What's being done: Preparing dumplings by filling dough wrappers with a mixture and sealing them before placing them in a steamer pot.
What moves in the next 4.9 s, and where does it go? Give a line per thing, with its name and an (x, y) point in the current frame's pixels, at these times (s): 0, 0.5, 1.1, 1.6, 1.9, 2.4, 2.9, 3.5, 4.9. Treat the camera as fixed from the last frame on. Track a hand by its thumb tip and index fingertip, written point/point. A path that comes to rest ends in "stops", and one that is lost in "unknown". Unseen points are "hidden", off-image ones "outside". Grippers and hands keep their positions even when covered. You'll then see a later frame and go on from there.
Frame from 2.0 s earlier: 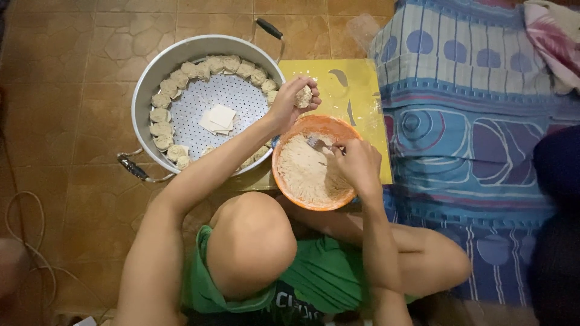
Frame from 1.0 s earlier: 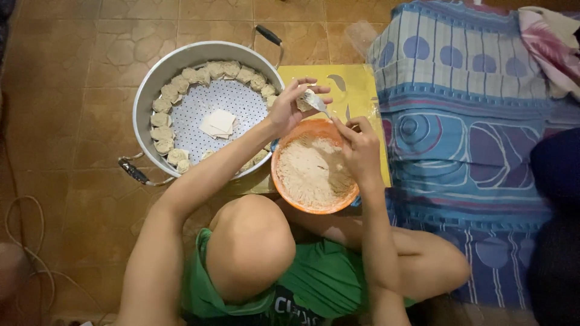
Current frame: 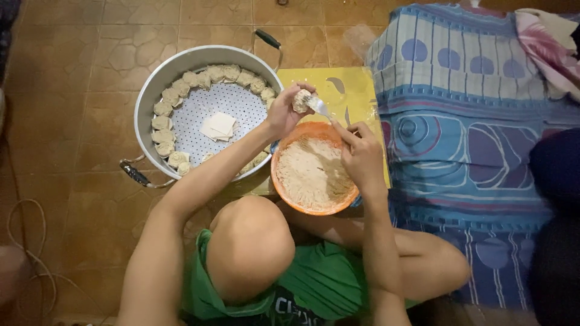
left hand: (298, 85)/(311, 84) (295, 80)/(311, 92) (295, 79)/(312, 94) (295, 79)/(309, 94) (295, 81)/(311, 98) (296, 83)/(316, 99) (292, 81)/(313, 96) (290, 81)/(323, 95) (293, 84)/(321, 95)

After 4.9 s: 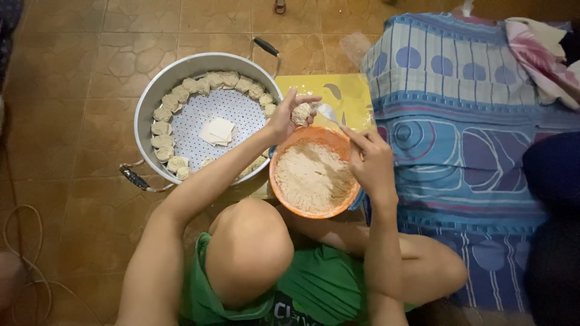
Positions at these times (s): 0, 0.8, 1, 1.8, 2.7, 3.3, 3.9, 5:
filled dumpling: (302, 114) (305, 100) (306, 101) (300, 104) (301, 102) (304, 102) (305, 102) (302, 108)
metal fork: (338, 123) (333, 120) (332, 118) (328, 151) (320, 154) (324, 116) (331, 122) (328, 122)
left hand: (292, 86)/(320, 97) (293, 80)/(312, 85) (299, 83)/(309, 88) (299, 87)/(308, 93) (300, 84)/(309, 90) (296, 83)/(315, 87) (306, 96)/(315, 88) (294, 87)/(310, 99)
right hand: (353, 141)/(340, 128) (355, 137)/(341, 125) (355, 138)/(342, 125) (335, 156)/(330, 157) (332, 159)/(327, 156) (339, 132)/(330, 123) (346, 134)/(339, 126) (346, 137)/(332, 127)

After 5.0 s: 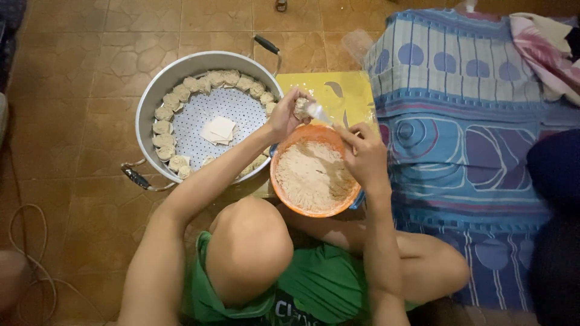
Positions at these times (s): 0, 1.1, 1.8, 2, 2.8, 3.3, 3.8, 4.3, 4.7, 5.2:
metal fork: (329, 121) (332, 122) (331, 125) (333, 122) (336, 120) (324, 123) (330, 122) (343, 151) (329, 151) (328, 151)
left hand: (295, 86)/(311, 98) (293, 86)/(314, 100) (294, 86)/(316, 100) (293, 86)/(315, 100) (293, 85)/(314, 99) (287, 82)/(320, 96) (297, 88)/(312, 91) (301, 92)/(308, 88) (304, 95)/(310, 89) (306, 98)/(312, 91)
right hand: (347, 137)/(333, 126) (349, 136)/(335, 126) (344, 140)/(334, 129) (347, 136)/(338, 125) (350, 137)/(342, 124) (337, 140)/(326, 129) (345, 140)/(332, 128) (362, 158)/(351, 155) (346, 157)/(347, 159) (338, 152)/(345, 159)

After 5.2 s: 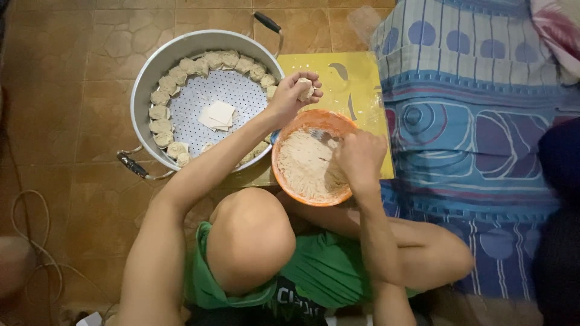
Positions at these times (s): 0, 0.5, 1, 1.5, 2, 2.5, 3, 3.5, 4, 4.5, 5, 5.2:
metal fork: (332, 139) (327, 137) (337, 126) (333, 132) (339, 130) (329, 134) (327, 137) (334, 136) (337, 102) (339, 102) (343, 102) (345, 100)
left hand: (309, 82)/(315, 75) (311, 82)/(316, 75) (311, 82)/(316, 75) (312, 82)/(316, 75) (312, 83)/(317, 76) (313, 83)/(318, 75) (312, 82)/(318, 76) (298, 68)/(317, 74) (295, 64)/(321, 69) (312, 78)/(324, 68) (308, 75)/(319, 67) (306, 74)/(319, 66)
right hand: (343, 140)/(349, 147) (336, 139)/(337, 141) (353, 138)/(346, 132) (344, 136)/(335, 142) (352, 134)/(348, 137) (340, 139)/(337, 142) (341, 142)/(337, 141) (348, 140)/(346, 137) (352, 115)/(346, 106) (357, 113)/(351, 103) (358, 115)/(356, 99) (360, 115)/(359, 100)

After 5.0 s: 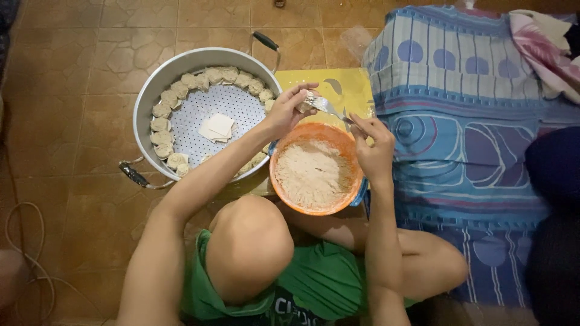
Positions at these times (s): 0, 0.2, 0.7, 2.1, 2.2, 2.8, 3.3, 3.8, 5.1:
filled dumpling: (304, 102) (305, 101) (306, 101) (298, 101) (298, 101) (298, 100) (301, 106) (303, 107) (298, 91)
metal fork: (338, 115) (340, 114) (338, 115) (329, 120) (331, 119) (328, 121) (332, 113) (334, 118) (326, 117)
left hand: (304, 90)/(315, 83) (303, 89)/(315, 82) (308, 99)/(317, 84) (286, 77)/(310, 92) (288, 78)/(310, 92) (287, 77)/(310, 91) (291, 81)/(311, 96) (293, 84)/(316, 100) (279, 76)/(303, 78)
right hand: (352, 127)/(350, 113) (354, 127)/(353, 114) (351, 130)/(346, 118) (351, 135)/(334, 124) (353, 134)/(338, 125) (350, 138)/(333, 124) (353, 133)/(338, 117) (356, 133)/(339, 122) (346, 138)/(332, 124)

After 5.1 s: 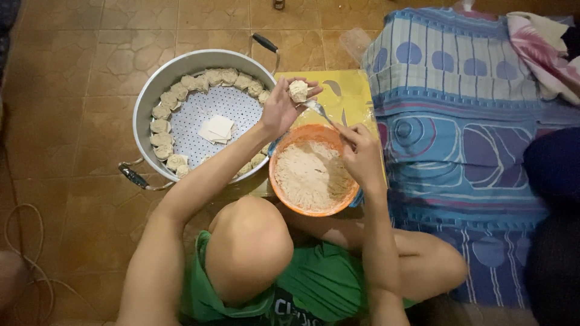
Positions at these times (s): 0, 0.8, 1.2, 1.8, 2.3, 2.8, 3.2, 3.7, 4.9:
left hand: (279, 75)/(303, 78) (292, 85)/(301, 78) (295, 86)/(303, 80) (286, 83)/(300, 81) (288, 81)/(305, 84) (289, 82)/(306, 86) stops

